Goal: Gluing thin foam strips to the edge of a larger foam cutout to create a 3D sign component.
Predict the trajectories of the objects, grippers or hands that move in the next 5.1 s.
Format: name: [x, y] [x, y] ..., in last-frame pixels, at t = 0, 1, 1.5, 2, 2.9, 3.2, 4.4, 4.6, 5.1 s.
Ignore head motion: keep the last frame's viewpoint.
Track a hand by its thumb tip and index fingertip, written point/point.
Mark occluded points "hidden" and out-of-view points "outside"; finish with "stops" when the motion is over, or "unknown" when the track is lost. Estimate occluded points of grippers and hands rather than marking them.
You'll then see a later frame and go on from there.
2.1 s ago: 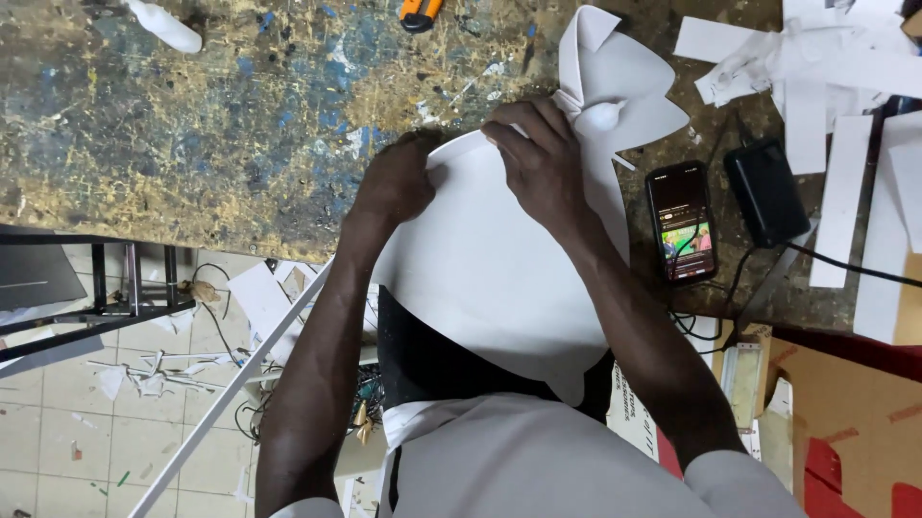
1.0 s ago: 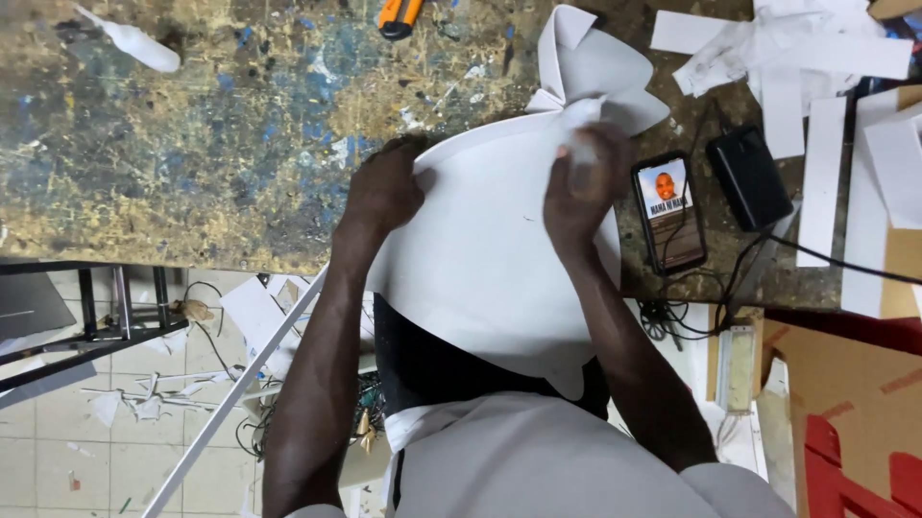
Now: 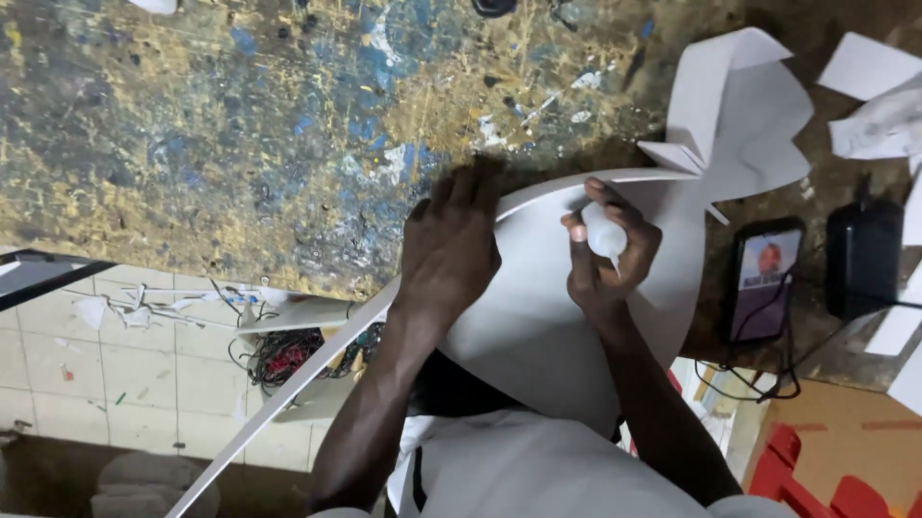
large white foam cutout: [583, 281] [550, 253] [558, 256] [569, 280] [577, 296] [574, 298] [572, 295] [568, 296] [576, 291]
long thin white foam strip: [392, 292] [369, 301] [370, 305] [372, 315] [345, 336] [349, 331] [350, 326] [348, 328] [339, 343]
small white glue bottle: [604, 235] [619, 246] [609, 228] [610, 241] [556, 266] [548, 271] [553, 285] [587, 267] [723, 223]
left hand: [475, 224]/[497, 174] [433, 262]/[452, 213] [443, 266]/[456, 211] [439, 248]/[459, 202] [451, 247]/[457, 203] [451, 246]/[458, 204] [457, 234]/[462, 203] stops
right hand: [576, 224]/[609, 214] [604, 244]/[640, 240] [591, 226]/[629, 218] [590, 234]/[616, 216] [532, 262]/[545, 242] [526, 265]/[537, 249] [536, 268]/[543, 257] [561, 253]/[581, 245] [712, 231]/[742, 196]

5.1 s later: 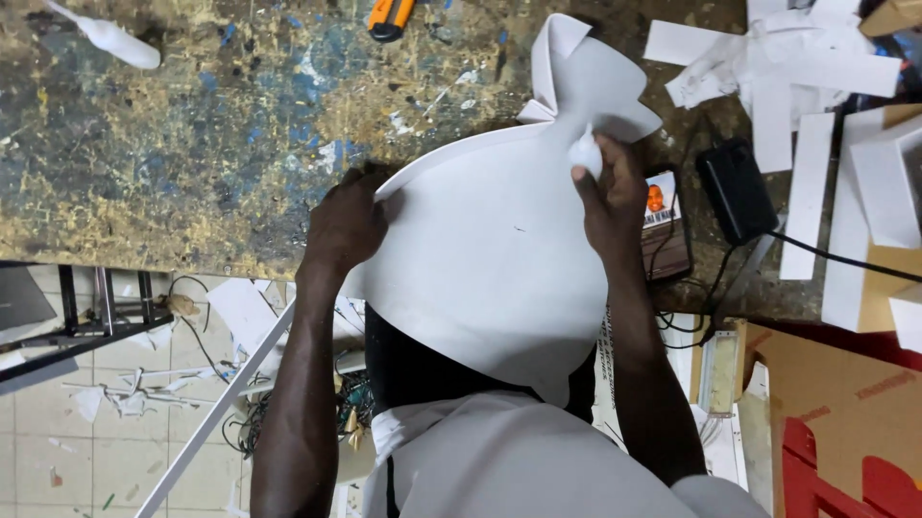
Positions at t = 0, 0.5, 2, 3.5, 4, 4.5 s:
large white foam cutout: [497, 245] [489, 248] [446, 196] [478, 212] [482, 220] [452, 246]
long thin white foam strip: [292, 307] [294, 304] [291, 303] [327, 349] [380, 275] [305, 286]
small white glue bottle: [585, 154] [589, 120] [531, 90] stops
left hand: [385, 204]/[389, 183] [386, 200]/[392, 170] [356, 264]/[357, 221] [394, 299]/[383, 255] [392, 269]/[384, 257] [331, 270]/[320, 258]
right hand: [582, 164]/[601, 137] [555, 157]/[598, 127] [439, 177]/[419, 169] [442, 213]/[424, 209] [473, 194]/[473, 176] [513, 191]/[523, 167]

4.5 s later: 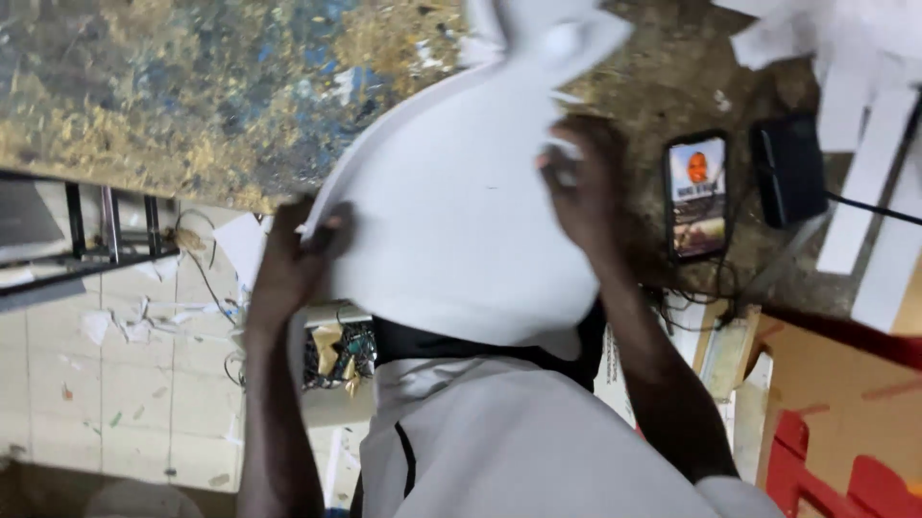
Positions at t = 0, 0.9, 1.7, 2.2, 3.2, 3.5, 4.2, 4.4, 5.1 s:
large white foam cutout: [468, 201] [480, 199] [502, 174] [470, 124] [460, 112] [459, 113] [463, 115] stops
long thin white foam strip: [308, 230] [314, 207] [291, 266] [294, 210] [290, 204] [289, 202] [292, 207] [297, 217] [297, 214]
left hand: [337, 215]/[327, 202] [335, 206]/[321, 183] [376, 170]/[384, 146] [368, 185]/[370, 136] [352, 258]/[357, 179] unknown
right hand: [542, 146]/[556, 119] [535, 200]/[543, 160] [493, 132]/[493, 107] [437, 106]/[429, 94] [471, 112]/[447, 115] [451, 97]/[437, 106] [450, 107]/[435, 105] [471, 115]/[438, 100] [470, 116]/[434, 102]

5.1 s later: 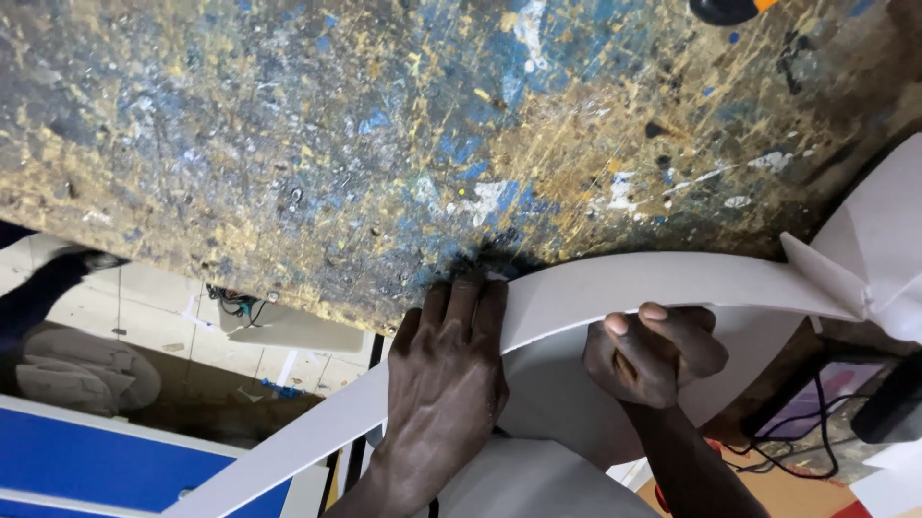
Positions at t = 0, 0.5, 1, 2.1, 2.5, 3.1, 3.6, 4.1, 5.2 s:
large white foam cutout: [651, 357] [652, 355] [645, 395] [620, 423] [624, 376] [620, 410] [625, 399] [648, 402] [624, 404]
long thin white foam strip: [383, 394] [388, 386] [381, 405] [357, 427] [351, 417] [350, 444] [351, 448] [347, 467] [358, 437]
small white glue bottle: [902, 315] [902, 315] [902, 315] [902, 315] [902, 315] [828, 301] [759, 338] [761, 318] [757, 330]
left hand: [475, 345]/[492, 275] [546, 335]/[505, 273] [549, 339]/[510, 278] [557, 332]/[520, 263] [563, 318]/[513, 248] [580, 369]/[522, 282] [596, 363]/[524, 275] [605, 385]/[518, 296] [579, 360]/[519, 281]
right hand: [645, 308]/[622, 318] [637, 310]/[615, 324] [620, 300]/[614, 313] [660, 356]/[650, 339] [761, 398]/[787, 393] [800, 308]/[830, 323] [738, 360]/[825, 363] [780, 392]/[916, 409] [708, 345]/[792, 344]

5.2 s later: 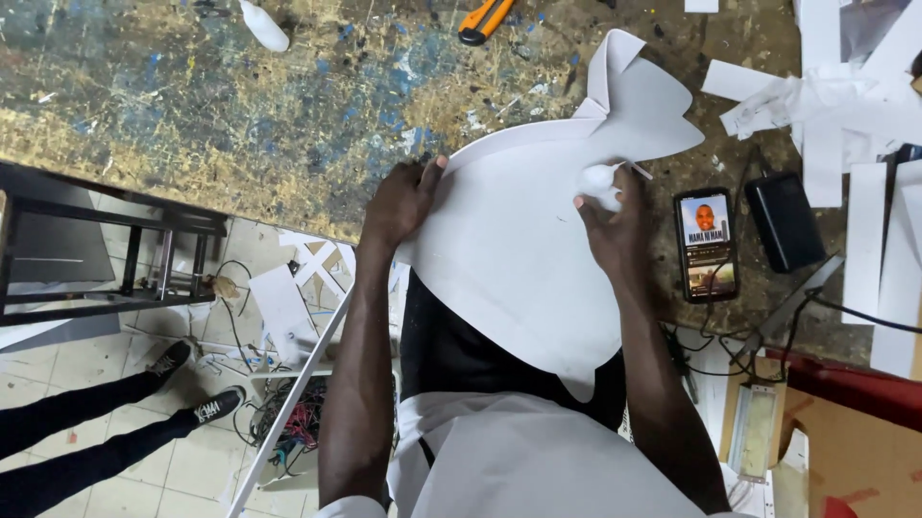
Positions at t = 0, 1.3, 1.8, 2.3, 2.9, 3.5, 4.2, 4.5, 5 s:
large white foam cutout: [530, 242] [551, 243] [553, 246] [554, 245] [555, 250] [556, 246] [557, 241] [551, 243] [560, 237]
long thin white foam strip: [350, 295] [368, 272] [370, 271] [370, 267] [333, 294] [371, 270] [384, 273] [378, 280] [369, 294]
small white glue bottle: [601, 181] [567, 196] [552, 179] [514, 170] [512, 173] [512, 174] [511, 175] [515, 171] [716, 212]
left hand: [448, 154]/[437, 179] [477, 152]/[467, 172] [474, 144]/[467, 174] [471, 145]/[463, 171] [443, 187]/[442, 178] [451, 190]/[454, 173] [454, 192]/[460, 166] [457, 189]/[464, 163] [458, 180]/[463, 160]
right hand: [576, 200]/[613, 170] [552, 203]/[571, 199] [543, 183]/[555, 165] [504, 175]/[510, 161] [507, 174]/[508, 163] [508, 175]/[509, 162] [513, 176]/[509, 159] [518, 176]/[520, 157] [699, 215]/[728, 211]

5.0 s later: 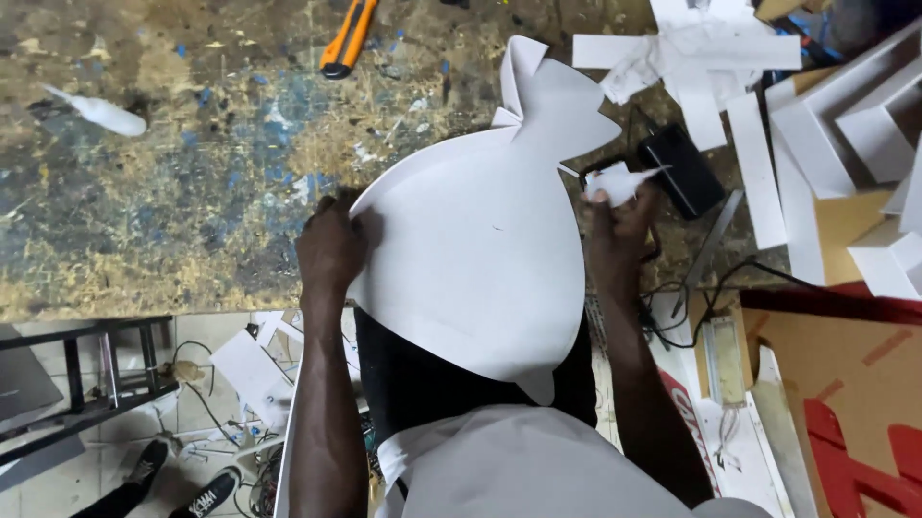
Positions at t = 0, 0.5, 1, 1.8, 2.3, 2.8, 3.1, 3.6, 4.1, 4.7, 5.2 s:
large white foam cutout: [478, 245] [475, 251] [445, 219] [427, 210] [435, 216] [455, 223] [468, 237] stops
long thin white foam strip: [301, 360] [302, 347] [288, 330] [296, 317] [304, 326] [305, 353] [315, 366] [311, 383] stops
small white glue bottle: [614, 183] [416, 177] [423, 183] [437, 187] [428, 180] [420, 172] [425, 208] [391, 220] [395, 219] [396, 221] [414, 208]
left hand: [360, 219]/[361, 196] [359, 223]/[358, 204] [344, 265]/[341, 234] [350, 270]/[340, 229] [354, 270]/[344, 235] [348, 258]/[344, 235] [347, 257]/[343, 235] [351, 257]/[345, 236] [347, 256]/[344, 236] stops
right hand: [598, 190]/[624, 178] [405, 187]/[419, 164] [412, 195]/[431, 171] [430, 188]/[446, 175] [417, 189]/[439, 171] [409, 185]/[418, 163] [412, 218]/[416, 193] [379, 231]/[380, 213] [386, 229]/[384, 212] [388, 230]/[386, 215] [404, 216]/[407, 201]

